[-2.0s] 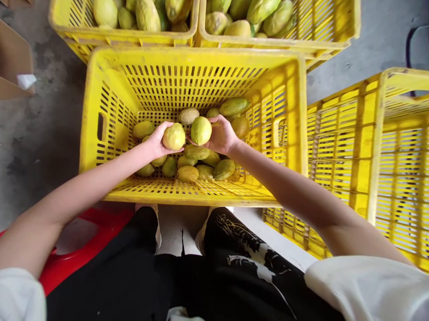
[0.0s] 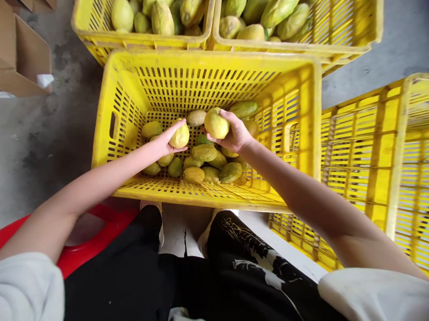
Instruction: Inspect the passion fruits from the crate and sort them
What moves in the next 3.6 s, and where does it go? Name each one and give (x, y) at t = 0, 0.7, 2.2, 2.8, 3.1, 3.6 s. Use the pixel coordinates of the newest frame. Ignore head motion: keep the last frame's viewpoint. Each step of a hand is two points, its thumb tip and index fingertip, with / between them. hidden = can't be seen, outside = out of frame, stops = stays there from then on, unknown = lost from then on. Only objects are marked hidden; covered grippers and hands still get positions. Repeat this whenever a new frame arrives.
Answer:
yellow-green passion fruit: (217, 123) (214, 127) (209, 130) (211, 133) (217, 126) (210, 130)
left hand: (188, 118)/(182, 124) (175, 123)/(178, 131) (182, 115)/(189, 122) (178, 117)/(188, 126) (184, 112)/(187, 119) (174, 120)/(187, 120)
right hand: (217, 110)/(211, 113) (217, 110)/(212, 115) (215, 113)/(204, 119) (215, 120)/(203, 123) (221, 108)/(208, 118) (217, 114)/(204, 120)

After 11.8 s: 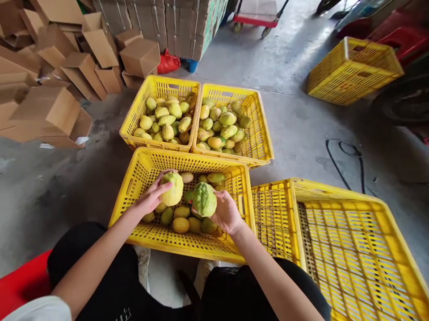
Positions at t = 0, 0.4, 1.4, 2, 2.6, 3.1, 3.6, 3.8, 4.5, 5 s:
large bumpy green passion fruit: (204, 200) (196, 197) (196, 197) (195, 198) (195, 200) (196, 198) stops
left hand: (173, 183)/(175, 174) (177, 187)/(178, 181) (172, 179)/(178, 174) (179, 186)/(179, 178) (181, 191)/(179, 186) (178, 187)/(179, 181) (176, 186)/(173, 184) (177, 186)/(172, 180) (178, 184)/(173, 182) (175, 184)/(170, 179)
right hand: (210, 191)/(202, 187) (200, 189)/(196, 185) (199, 193)/(194, 192) (201, 190)/(195, 190) (195, 192)/(191, 191) (195, 194)/(192, 190) (202, 196)/(196, 185) (194, 197)/(190, 190) (197, 193)/(197, 186) (197, 188)/(197, 187)

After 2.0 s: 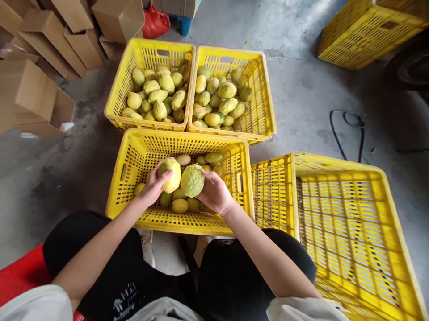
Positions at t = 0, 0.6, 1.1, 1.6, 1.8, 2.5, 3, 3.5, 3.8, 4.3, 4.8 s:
left hand: (174, 168)/(174, 161) (176, 173)/(175, 169) (173, 169)/(175, 163) (172, 169)/(169, 167) (172, 168)/(168, 163) (174, 167)/(169, 165) (170, 167)/(165, 162) (174, 168)/(172, 166) (164, 166)/(168, 164) (172, 168)/(176, 167) (171, 170)/(172, 163)
right hand: (199, 171)/(192, 172) (192, 174)/(188, 173) (192, 176)/(189, 171) (200, 177)/(193, 166) (191, 178)/(187, 172) (194, 174)/(194, 168) (194, 170)/(194, 168) (191, 167)/(185, 169) (197, 172)/(192, 169) stops

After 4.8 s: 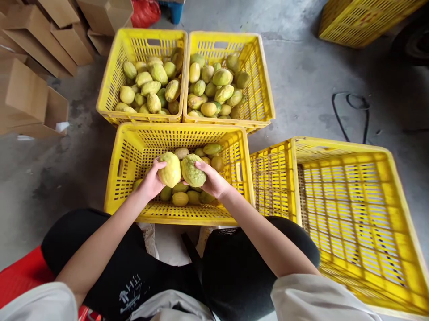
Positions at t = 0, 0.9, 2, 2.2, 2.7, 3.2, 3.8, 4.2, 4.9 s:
large bumpy green passion fruit: (194, 170) (189, 169) (190, 167) (188, 168) (187, 164) (189, 166) (189, 170) (190, 168) (186, 167)
right hand: (194, 162)/(187, 162) (190, 161)/(185, 160) (187, 165)/(187, 156) (189, 163)/(186, 158) (189, 161)/(188, 152) (193, 165)/(188, 154) (190, 165)/(189, 157) (192, 168)/(185, 153) (193, 166)/(186, 151)

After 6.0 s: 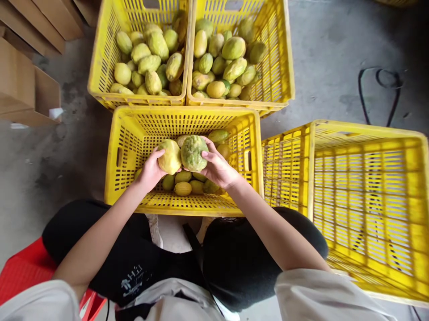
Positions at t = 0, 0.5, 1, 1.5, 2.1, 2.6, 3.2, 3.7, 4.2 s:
left hand: (166, 149)/(169, 146) (168, 150)/(167, 139) (166, 143)/(167, 136) (175, 148)/(170, 139) (167, 144)/(170, 140) (167, 146)/(167, 141) (164, 148)/(173, 138) (166, 150)/(164, 145) (175, 149)/(176, 144)
right hand: (200, 151)/(197, 139) (198, 145)/(195, 145) (198, 144)/(190, 143) (198, 147)/(191, 141) (201, 148)/(192, 141) (199, 150)/(193, 146) (198, 153)/(192, 149) (201, 149)/(196, 146) (195, 149)/(190, 146)

